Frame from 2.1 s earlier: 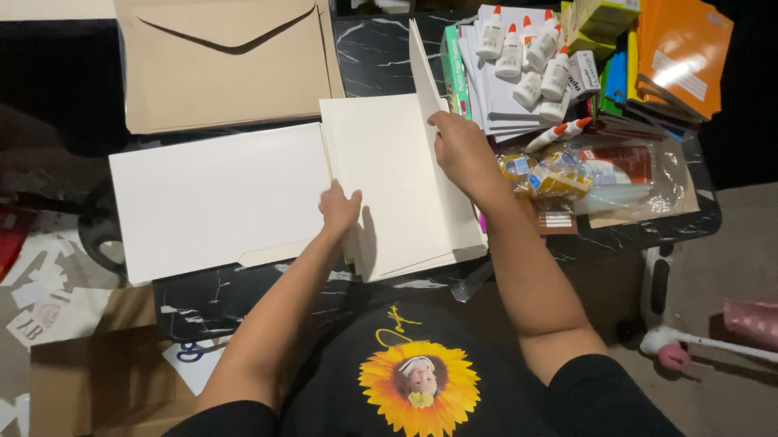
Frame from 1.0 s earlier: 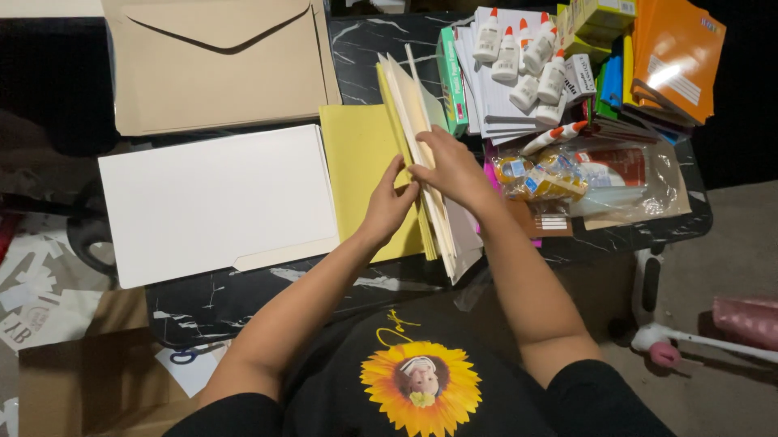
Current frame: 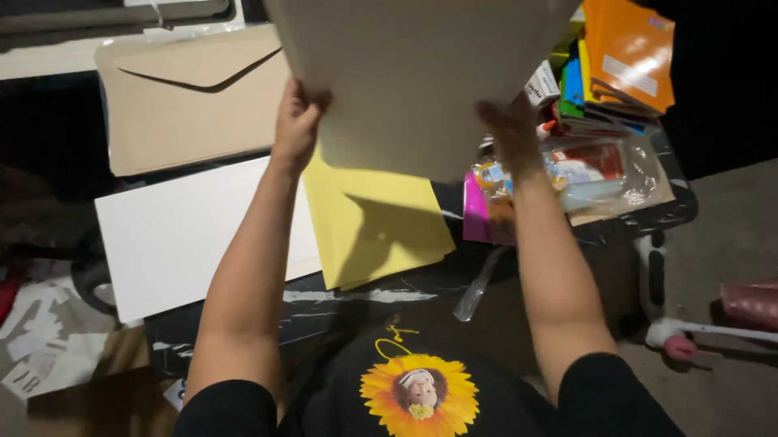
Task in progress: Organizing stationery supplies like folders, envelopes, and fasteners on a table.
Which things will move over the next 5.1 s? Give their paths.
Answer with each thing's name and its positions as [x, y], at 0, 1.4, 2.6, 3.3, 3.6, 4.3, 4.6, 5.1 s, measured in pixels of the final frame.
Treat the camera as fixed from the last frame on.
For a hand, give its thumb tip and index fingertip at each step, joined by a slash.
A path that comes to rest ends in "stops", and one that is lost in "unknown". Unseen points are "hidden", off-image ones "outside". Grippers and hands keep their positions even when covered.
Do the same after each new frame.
stack of cream folders: [407, 73] [347, 124] [364, 125] [369, 120] [371, 124] stops
left hand: [325, 100]/[313, 67] [346, 90]/[318, 61] stops
right hand: [479, 107]/[487, 78] [361, 214]/[375, 163] [374, 61]/[363, 29] [343, 66]/[361, 70] [365, 58]/[367, 54] [339, 67]/[352, 70] [343, 61]/[350, 58] [339, 67]/[354, 67]

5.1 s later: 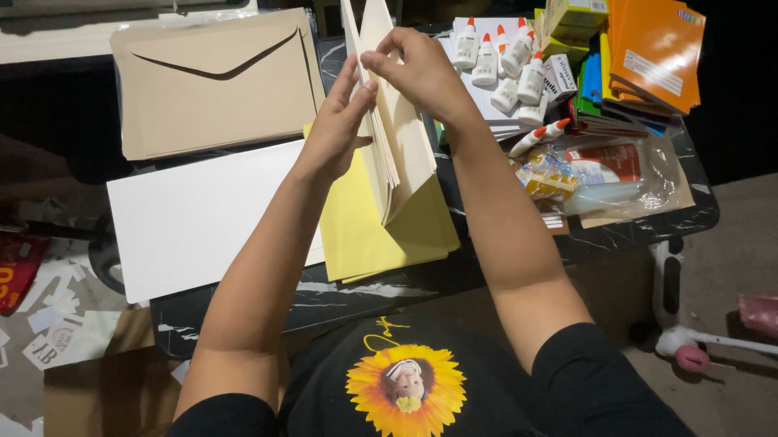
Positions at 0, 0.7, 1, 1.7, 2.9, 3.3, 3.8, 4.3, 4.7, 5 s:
right hand: [367, 58]/[382, 58] [384, 54]/[386, 40] [390, 48]/[379, 26] [371, 37]/[376, 37] [376, 36]/[380, 38] [383, 34]/[382, 14] [360, 51]/[391, 28] [384, 44]/[389, 16] [363, 48]/[373, 28] [369, 43]/[373, 26]

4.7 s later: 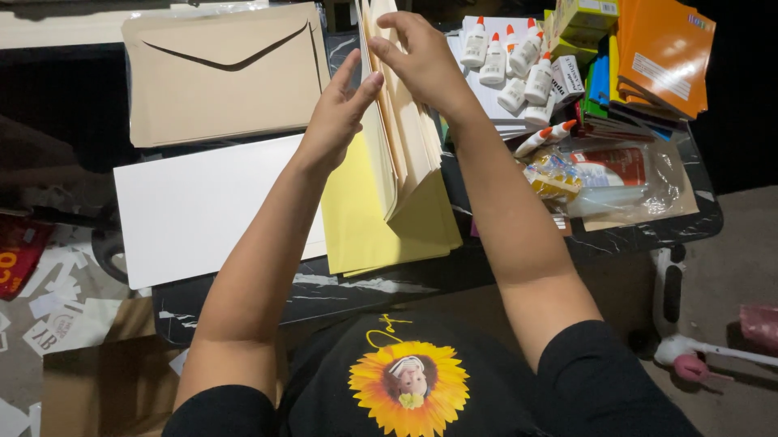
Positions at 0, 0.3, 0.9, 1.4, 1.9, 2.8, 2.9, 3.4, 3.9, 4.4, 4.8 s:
stack of cream folders: [401, 117] [400, 118] [393, 120] [388, 128] [400, 88] [386, 101] [392, 99] [358, 82] [204, 169] [124, 251] [201, 220]
left hand: [378, 78]/[359, 54] [378, 78]/[357, 54] [377, 80]/[354, 55] [403, 137]/[391, 83] [379, 183]/[378, 165] [345, 119]/[305, 104] [345, 120]/[312, 100] [309, 131]/[298, 127] [176, 207]/[163, 202] [119, 246]/[122, 230] [158, 203]/[142, 196]
right hand: [375, 42]/[385, 22] [381, 37]/[385, 20] [370, 41]/[377, 32] [395, 51]/[391, 7] [446, 83]/[465, 41] [459, 97]/[458, 83] [461, 102]/[463, 88] [458, 96]/[459, 101] [318, 139]/[315, 138] [315, 181]/[313, 166] [313, 220]/[318, 209]

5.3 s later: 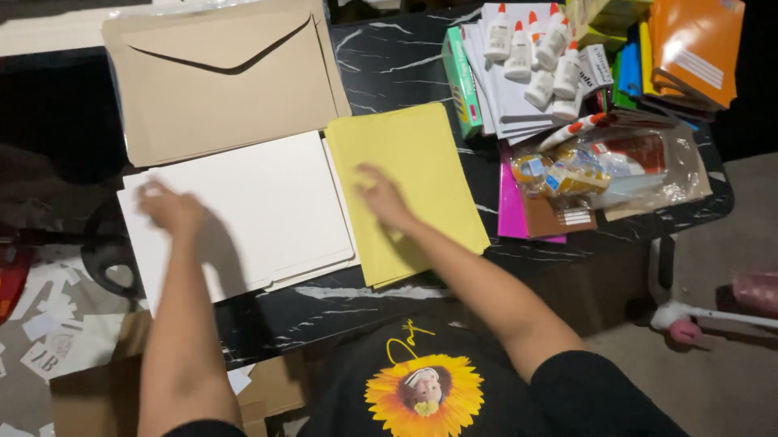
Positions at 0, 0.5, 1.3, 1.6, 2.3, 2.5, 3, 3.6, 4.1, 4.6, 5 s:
stack of yellow folders: [410, 194] [404, 195] [402, 196] [421, 193] [440, 185] [440, 184] [431, 186] stops
left hand: [183, 198]/[145, 189] [358, 197]/[329, 183] [358, 189]/[352, 177] [397, 154]/[412, 166] [435, 199]/[412, 156] [422, 191]/[398, 159] [385, 184]/[367, 152] [411, 191]/[391, 158] [384, 196]/[369, 156] [420, 192]/[395, 172] [393, 190]/[374, 160]
right hand: [356, 191]/[359, 173] [436, 174]/[455, 155] [427, 180]/[439, 159] [405, 163]/[405, 146] [419, 161]/[423, 151] [418, 160]/[420, 153] [417, 159]/[417, 154] [412, 163]/[414, 156] [411, 162]/[413, 155] [407, 162]/[412, 135] [416, 153]/[417, 129]

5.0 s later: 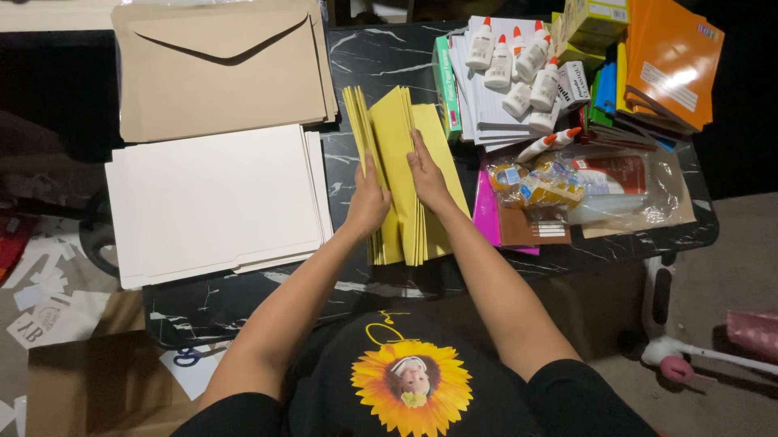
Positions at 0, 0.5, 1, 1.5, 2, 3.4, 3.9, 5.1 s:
stack of cream folders: [214, 206] [214, 206] [214, 206] [214, 206] [214, 206] [214, 206] hidden [270, 226]
stack of long white folders: [319, 182] [319, 182] [319, 182] [319, 182] [319, 182] [319, 182] [319, 182] [346, 246]
stack of yellow folders: [401, 176] [399, 178] [398, 178] [393, 178] [430, 118] [336, 124] [215, 212] [438, 164]
left hand: [385, 188]/[368, 157] [403, 191]/[384, 168] [405, 197]/[387, 174] [399, 185]/[385, 172] [369, 173]/[370, 112] [288, 202]/[291, 183] [142, 245]/[151, 224] [213, 256]/[214, 243]
right hand: [410, 153]/[413, 129] [411, 155]/[414, 130] [404, 159]/[415, 129] [396, 177]/[390, 170] [466, 136]/[473, 108] [379, 162]/[384, 153] [304, 202]/[308, 178] [501, 187]/[488, 178]

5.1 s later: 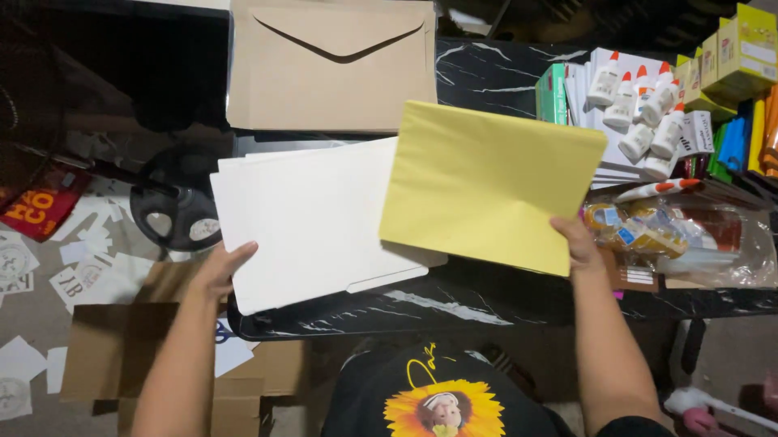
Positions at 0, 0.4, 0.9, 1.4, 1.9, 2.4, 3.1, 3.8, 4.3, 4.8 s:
stack of cream folders: [316, 225] [276, 270] [323, 245] [337, 243] [334, 259] [386, 264] [380, 252] [323, 239] [251, 163] [402, 216]
stack of long white folders: [407, 265] [413, 238] [444, 232] [468, 225] [442, 243] [453, 183] [421, 156] [468, 168] [425, 105] [513, 176]
stack of yellow folders: [490, 186] [549, 166] [564, 165] [617, 176] [617, 191] [615, 208] [624, 212] [599, 226] [399, 253] [259, 215]
left hand: [257, 246]/[255, 231] [191, 310]/[198, 291] [242, 272]/[246, 261] [259, 237]/[256, 227] [263, 255]/[264, 260] [324, 281]/[324, 271] [311, 270]/[316, 253] [239, 304]/[254, 271] [171, 248]/[198, 215] [313, 245]/[330, 232]
right hand: [554, 220]/[539, 208] [588, 216]/[583, 204] [600, 220]/[598, 208] [650, 229]/[655, 213] [647, 250]/[653, 229] [638, 271]/[644, 250] [658, 266]/[670, 242] [642, 277]/[637, 257] [405, 201]/[392, 196] [552, 227]/[470, 199]

